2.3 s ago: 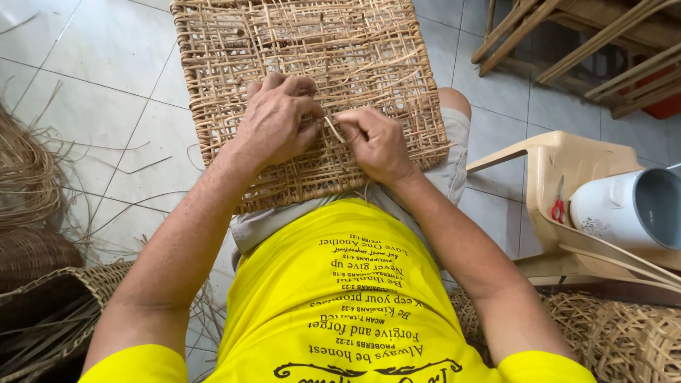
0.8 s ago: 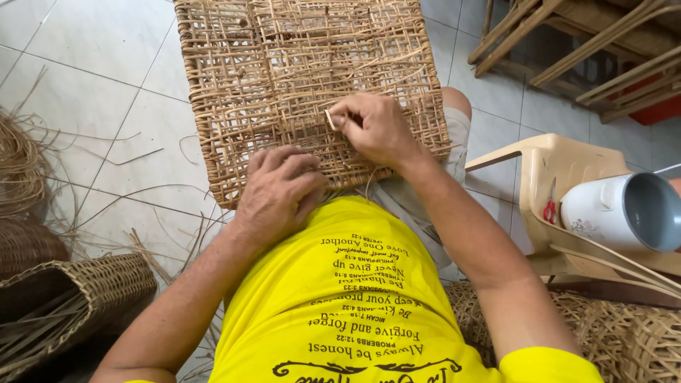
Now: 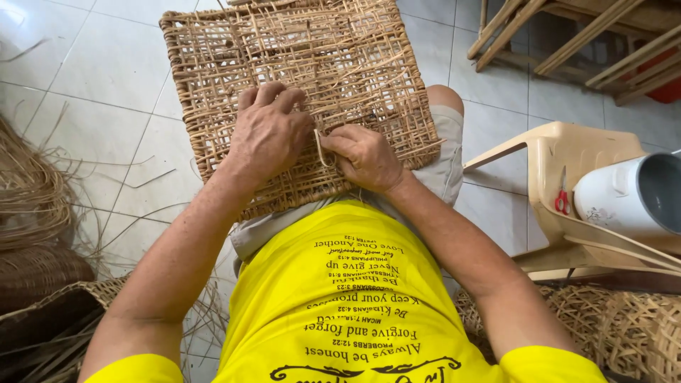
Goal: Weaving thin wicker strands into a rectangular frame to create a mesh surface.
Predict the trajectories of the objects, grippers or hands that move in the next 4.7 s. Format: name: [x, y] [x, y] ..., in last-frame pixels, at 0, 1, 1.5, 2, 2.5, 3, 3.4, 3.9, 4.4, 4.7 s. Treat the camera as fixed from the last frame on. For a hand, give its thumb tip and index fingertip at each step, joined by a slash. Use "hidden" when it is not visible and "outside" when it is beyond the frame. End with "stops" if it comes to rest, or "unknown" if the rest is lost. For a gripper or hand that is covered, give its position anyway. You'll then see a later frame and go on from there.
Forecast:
thin wicker strand: [320, 148] [319, 147] [322, 127] [312, 141] [299, 96] [296, 95] [296, 78] [305, 62] [311, 77] [303, 84]
left hand: [304, 127]/[304, 128] [305, 111]/[306, 115] [302, 100]/[291, 100] [301, 105]/[303, 101] [274, 64]/[287, 67] [273, 65]/[285, 69] [273, 31]/[285, 34] [277, 6]/[296, 6] [312, 155]/[303, 127] [313, 158]/[307, 129]
right hand: [334, 147]/[325, 148] [331, 143]/[320, 139] [322, 123]/[315, 115] [311, 134]/[310, 136] [303, 137]/[312, 136] [316, 132]/[318, 135] [316, 132]/[314, 134] [306, 109]/[307, 94] [309, 99]/[319, 106] [303, 97]/[318, 104]

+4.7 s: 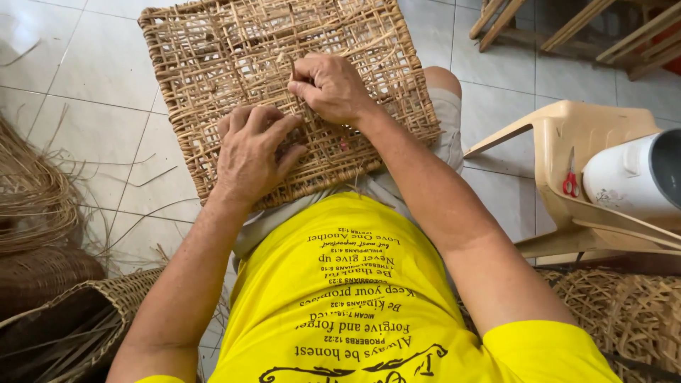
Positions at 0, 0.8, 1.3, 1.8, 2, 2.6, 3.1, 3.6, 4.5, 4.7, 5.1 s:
thin wicker strand: [292, 72] [305, 66] [301, 59] [291, 69] [301, 73] [307, 90] [308, 96] [309, 98] [311, 95] [307, 92] [304, 90]
left hand: [305, 149]/[297, 119] [306, 152]/[293, 118] [284, 107]/[280, 91] [285, 109]/[281, 102] [294, 117]/[293, 105] [278, 100]/[281, 93] [286, 114]/[282, 104] [284, 113]/[282, 105] [288, 97]/[290, 98] [290, 103]/[295, 99] [287, 97]/[292, 99]
right hand: [292, 86]/[308, 93] [298, 74]/[300, 79] [298, 70]/[298, 57] [291, 59]/[289, 53] [301, 57]/[302, 45] [312, 73]/[309, 71] [315, 73]/[311, 73] [314, 76]/[313, 75] [313, 88]/[315, 89] [313, 86]/[310, 86] [313, 85]/[304, 88]

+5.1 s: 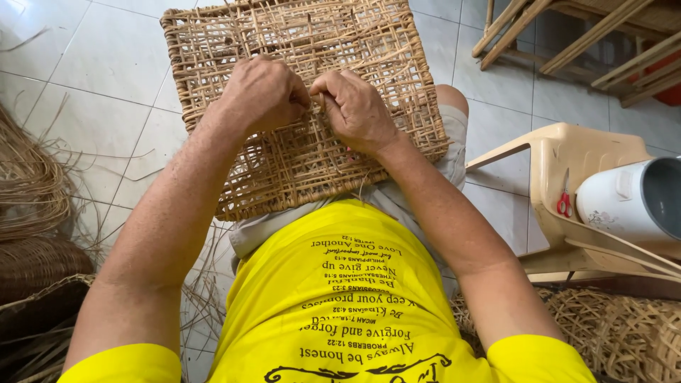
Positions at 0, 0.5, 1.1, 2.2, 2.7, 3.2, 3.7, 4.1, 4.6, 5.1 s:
thin wicker strand: [316, 98] [319, 97] [314, 94] [315, 101] [318, 98] [315, 104] [315, 93] [313, 114] [316, 124] [318, 126]
right hand: [325, 94]/[317, 96] [322, 85]/[323, 93] [324, 95]/[322, 103] [318, 96]/[320, 99] [327, 88]/[323, 82] [328, 91]/[326, 95] [320, 83]/[316, 88] [324, 109]/[315, 108] [329, 116]/[317, 119] [335, 121]/[318, 121]

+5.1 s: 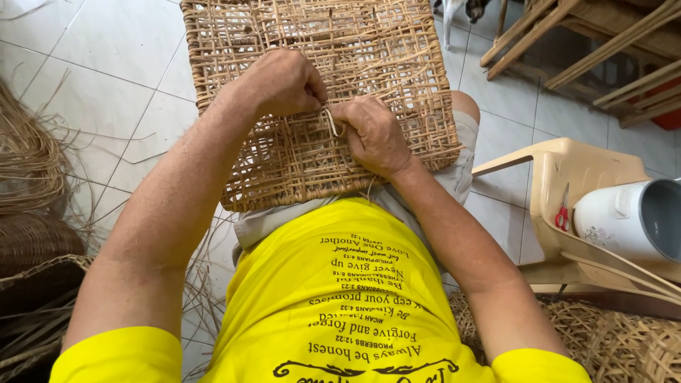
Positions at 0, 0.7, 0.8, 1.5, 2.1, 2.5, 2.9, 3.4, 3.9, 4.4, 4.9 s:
thin wicker strand: [332, 122] [335, 117] [335, 118] [332, 125] [331, 123] [331, 119] [323, 80] [312, 26] [314, 55] [326, 58] [334, 57]
left hand: [319, 106]/[324, 104] [317, 109]/[321, 103] [318, 109]/[321, 103] [317, 108]/[322, 103] [322, 96]/[319, 99] [326, 70]/[319, 81] unknown
right hand: [350, 118]/[334, 117] [348, 111]/[343, 107] [350, 113]/[342, 111] [353, 127]/[336, 126] [344, 111]/[330, 113] [331, 109]/[327, 103] [334, 111]/[329, 96] [335, 116]/[330, 91] [337, 116]/[328, 94] [341, 91]/[334, 73] [336, 72]/[338, 61]

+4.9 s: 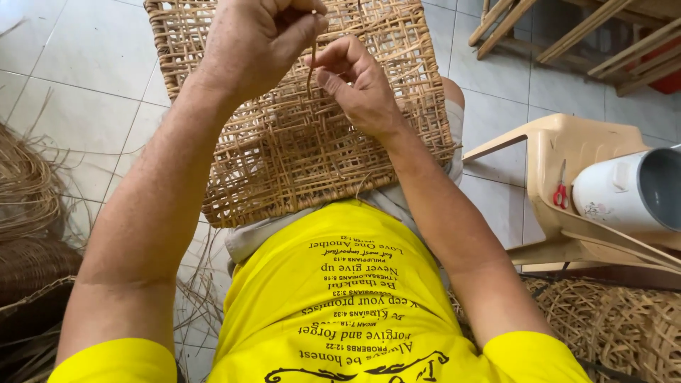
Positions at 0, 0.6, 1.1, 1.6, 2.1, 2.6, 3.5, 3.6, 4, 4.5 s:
thin wicker strand: [313, 59] [306, 80] [324, 76] [313, 84] [309, 83] [309, 83] [311, 78] [311, 79] [312, 80] [325, 72]
left hand: [322, 21]/[322, 20] [316, 42]/[310, 58] [288, 79]/[289, 76] [293, 87]/[286, 76] [296, 92]/[292, 87] [297, 93]/[293, 86] [301, 78]/[290, 67] [303, 79]/[291, 67] [300, 90]/[295, 72] [308, 102]/[303, 87]
right hand: [316, 73]/[318, 62] [308, 81]/[301, 79] [332, 79]/[328, 75] [325, 82]/[325, 81] [318, 79]/[321, 80] [319, 80]/[321, 80] [322, 78]/[324, 76] [322, 79]/[324, 78] [325, 78]/[325, 77] [327, 55]/[324, 57]

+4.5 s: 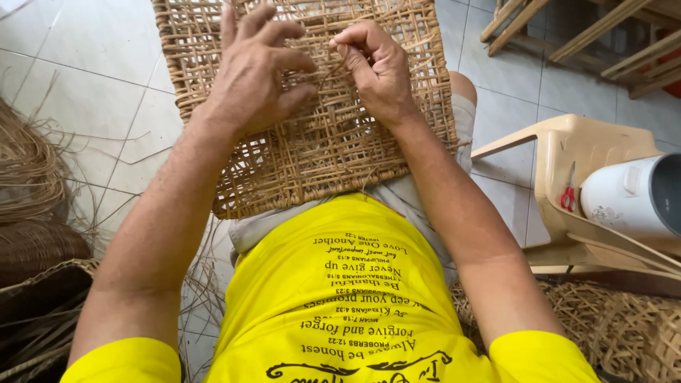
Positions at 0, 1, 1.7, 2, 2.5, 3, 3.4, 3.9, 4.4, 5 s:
thin wicker strand: [336, 62] [337, 67] [334, 68] [333, 70] [326, 67] [333, 65] [338, 67] [339, 68] [338, 68] [328, 74]
left hand: [318, 93]/[313, 76] [305, 90]/[302, 75] [309, 83]/[302, 70] [306, 83]/[303, 69] [310, 81]/[306, 72] [289, 66]/[277, 65] [274, 148]/[271, 124] [302, 115]/[290, 96] [311, 111]/[302, 91] [305, 99]/[298, 91]
right hand: [340, 44]/[336, 46] [343, 41]/[341, 41] [342, 44]/[339, 42] [338, 47]/[338, 45] [328, 57]/[329, 59] [338, 56]/[339, 54] [342, 61]/[343, 57] [343, 65]/[342, 58] [341, 63]/[341, 59] [330, 64]/[330, 63]

